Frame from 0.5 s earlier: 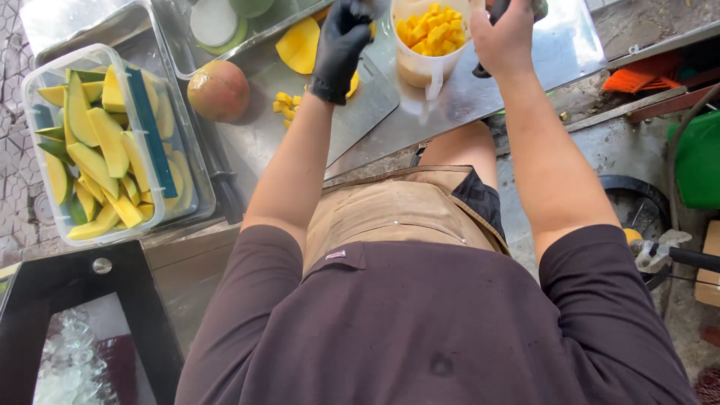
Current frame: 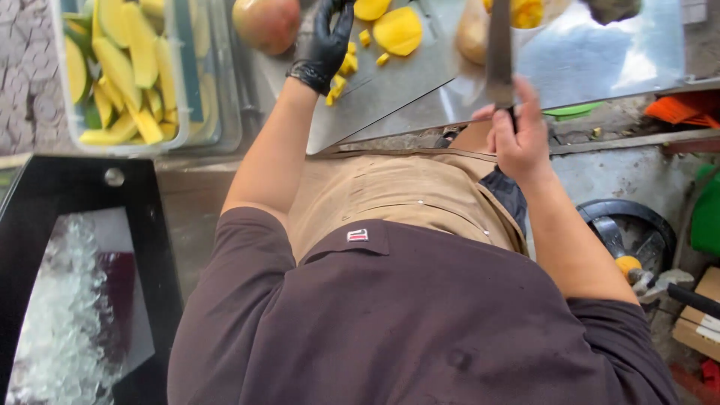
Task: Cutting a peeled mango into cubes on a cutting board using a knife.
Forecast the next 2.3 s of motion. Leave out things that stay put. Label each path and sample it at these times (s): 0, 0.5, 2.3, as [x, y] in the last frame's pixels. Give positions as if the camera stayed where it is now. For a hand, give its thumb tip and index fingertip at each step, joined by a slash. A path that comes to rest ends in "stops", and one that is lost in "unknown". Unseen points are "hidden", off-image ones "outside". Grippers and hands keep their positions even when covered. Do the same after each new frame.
black-handled kitchen knife: [501, 65] [393, 114] [577, 64]
bunch of mango cubes: [343, 71] [322, 82] hidden
left hand: [351, 9]/[345, 5] [359, 75]/[348, 60] [381, 5]/[379, 7]
right hand: [507, 107]/[524, 73] [404, 127]/[401, 100] [573, 84]/[605, 41]

